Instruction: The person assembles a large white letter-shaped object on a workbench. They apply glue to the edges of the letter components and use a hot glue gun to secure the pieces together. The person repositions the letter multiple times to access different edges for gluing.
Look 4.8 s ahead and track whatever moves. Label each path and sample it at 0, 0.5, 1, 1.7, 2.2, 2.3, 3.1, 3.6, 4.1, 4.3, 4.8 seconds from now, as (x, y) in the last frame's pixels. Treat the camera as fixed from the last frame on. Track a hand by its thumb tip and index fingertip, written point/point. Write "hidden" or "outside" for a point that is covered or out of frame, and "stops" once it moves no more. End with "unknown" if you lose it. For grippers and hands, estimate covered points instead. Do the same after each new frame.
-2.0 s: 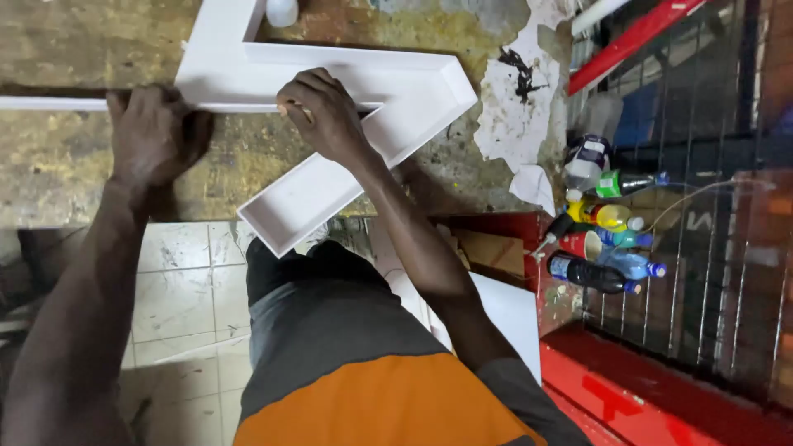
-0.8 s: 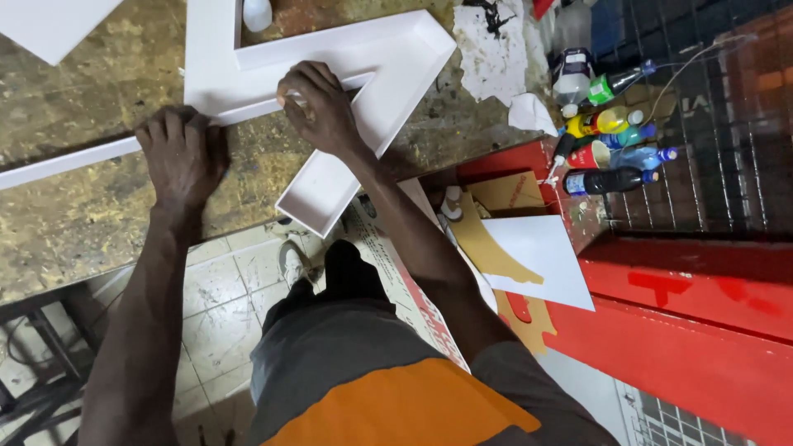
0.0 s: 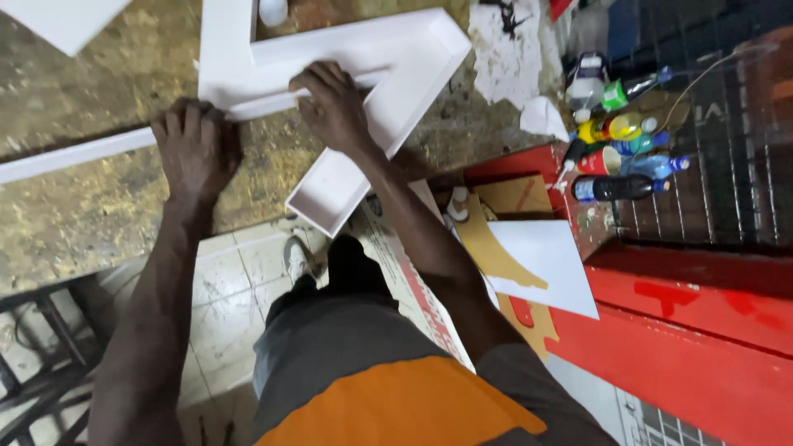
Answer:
small white rectangular offcut: hidden hidden hidden hidden outside outside outside (280, 137) (279, 153) (269, 141) (274, 136)
left hand: (229, 120)/(217, 113) (232, 120)/(218, 115) (276, 112)/(272, 101) (282, 120)/(271, 105) outside outside outside (250, 201)/(234, 167) (275, 201)/(258, 186) (276, 186)/(257, 167) (264, 142)/(258, 129)
right hand: (304, 102)/(293, 92) (307, 105)/(299, 91) (304, 98)/(300, 93) (300, 99)/(296, 87) outside outside outside (351, 130)/(327, 125) (338, 137)/(327, 138) (337, 141)/(326, 141) (313, 114)/(304, 90)

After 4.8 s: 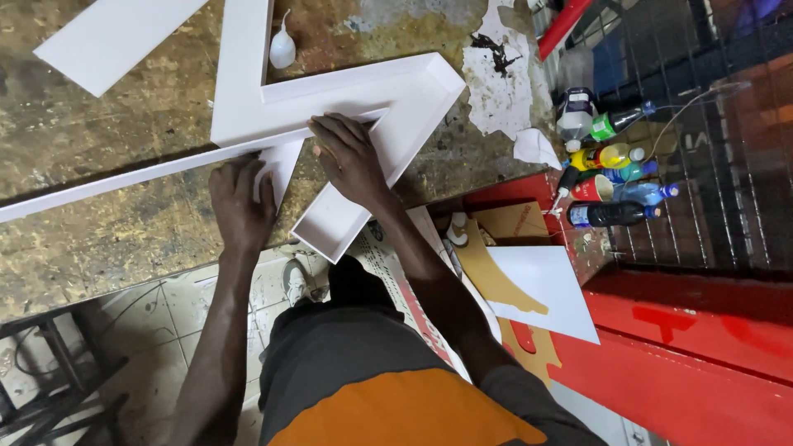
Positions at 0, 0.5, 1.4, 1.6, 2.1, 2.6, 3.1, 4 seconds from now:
small white rectangular offcut: (280, 168) (293, 158) (301, 208) stops
left hand: (270, 173)/(265, 162) (275, 144)/(276, 142) (276, 155)/(278, 143) (275, 154)/(281, 143) (275, 157)/(281, 142) (274, 159)/(278, 144) (267, 155)/(274, 141) (279, 147)/(276, 136)

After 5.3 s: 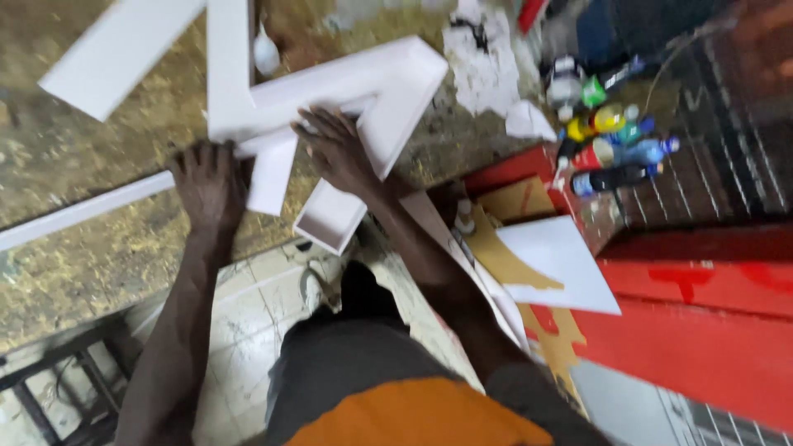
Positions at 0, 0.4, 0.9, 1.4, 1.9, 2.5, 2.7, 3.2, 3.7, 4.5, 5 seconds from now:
left hand: (237, 161)/(231, 143) (262, 150)/(260, 135) (249, 151)/(245, 136) (281, 147)/(275, 150) (296, 142)/(294, 137) (297, 142)/(300, 132) (290, 137)/(299, 130) (313, 146)/(317, 130) (305, 163)/(318, 148) (250, 155)/(245, 131) (250, 155)/(232, 143)
right hand: (308, 151)/(289, 127) (307, 153)/(295, 120) (308, 148)/(301, 108) (305, 152)/(295, 111) (302, 146)/(291, 109) (307, 151)/(291, 118) (310, 133)/(301, 114) (317, 139)/(315, 131) (321, 153)/(320, 146) (342, 128)/(345, 139) (334, 134)/(343, 143)

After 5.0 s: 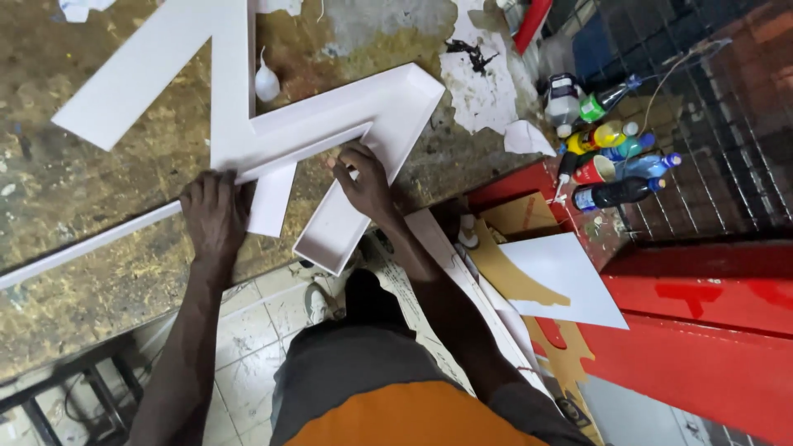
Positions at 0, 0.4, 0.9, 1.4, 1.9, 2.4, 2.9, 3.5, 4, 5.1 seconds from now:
large white letter M with edge strips: (243, 139) (243, 139) (245, 138) (272, 144) (273, 149) (274, 145) (273, 147) (271, 149) (268, 145) (266, 138)
left hand: (249, 181)/(231, 170) (227, 191)/(216, 180) (232, 182)/(220, 176) (265, 196)/(258, 191) (268, 197)/(262, 181) (305, 183)/(302, 163) (332, 164)/(323, 148) (361, 148)/(353, 131) (355, 146)/(349, 129) (299, 174)/(291, 166)
right hand: (331, 162)/(339, 170) (332, 164)/(338, 169) (325, 175)/(322, 172) (357, 170)/(351, 163) (354, 168)/(345, 165) (355, 170)/(348, 165) (354, 165)/(351, 140) (377, 151)/(392, 112) (371, 149)/(385, 111) (364, 154)/(366, 126)

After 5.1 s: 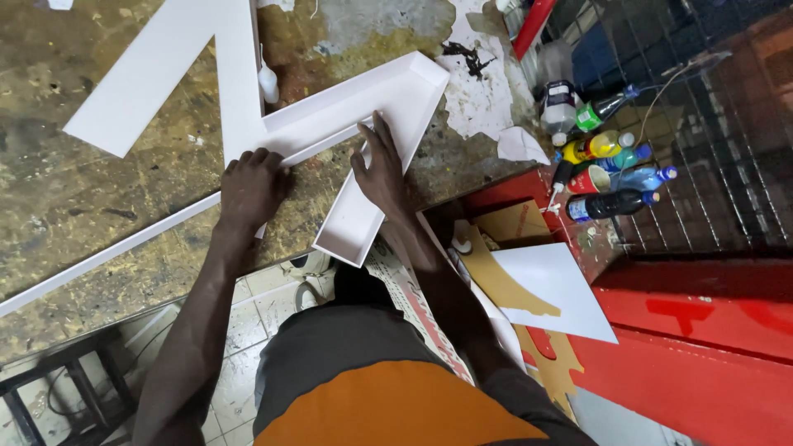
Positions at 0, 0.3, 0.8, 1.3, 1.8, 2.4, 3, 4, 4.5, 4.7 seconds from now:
large white letter M with edge strips: (254, 136) (249, 127) (256, 142) (246, 125) (255, 157) (263, 160) (211, 77) (273, 111) (259, 105) (256, 103)
small white glue bottle: (268, 84) (268, 84) (267, 88) (298, 61) (323, 148) (326, 164) (293, 150) (256, 156) (249, 143) (233, 161)
left hand: (289, 174)/(280, 166) (286, 160)/(284, 148) (300, 171)/(292, 168) (269, 144)/(276, 142) (269, 135)/(293, 106) (272, 144)/(269, 134) (182, 66)/(167, 69) (230, 153)/(231, 151) (222, 162)/(229, 152) (227, 166)/(229, 152)
right hand: (356, 155)/(359, 126) (336, 136)/(335, 110) (265, 107)/(257, 67) (292, 76)/(284, 48) (311, 151)/(318, 144) (299, 156)/(339, 146) (270, 147)/(270, 125) (255, 152)/(253, 128) (251, 139)/(249, 121) (238, 169)/(236, 136)

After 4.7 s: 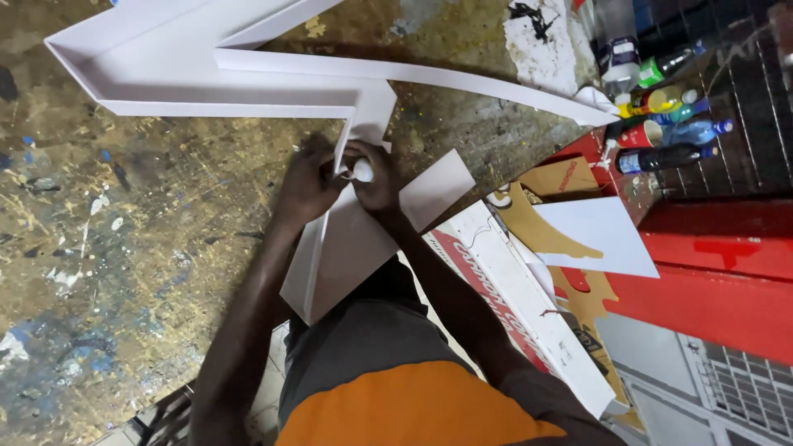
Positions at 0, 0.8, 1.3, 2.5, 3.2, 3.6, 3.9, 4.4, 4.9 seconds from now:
large white letter M with edge strips: (369, 105) (363, 81) (362, 85) (373, 92) stops
small white glue bottle: (362, 171) (370, 148) (375, 137) (418, 116) (391, 141) (392, 137) (389, 145) (398, 126) (406, 117)
left hand: (350, 174)/(342, 157) (346, 157)/(340, 149) (334, 162)/(334, 152) stops
right hand: (347, 171)/(348, 141) (351, 144)/(354, 122) (360, 126)/(376, 126) (404, 130)/(407, 109) (378, 155)/(376, 136) (381, 148)/(378, 130) (376, 156)/(374, 140) (383, 136)/(385, 119) (390, 127)/(395, 110)

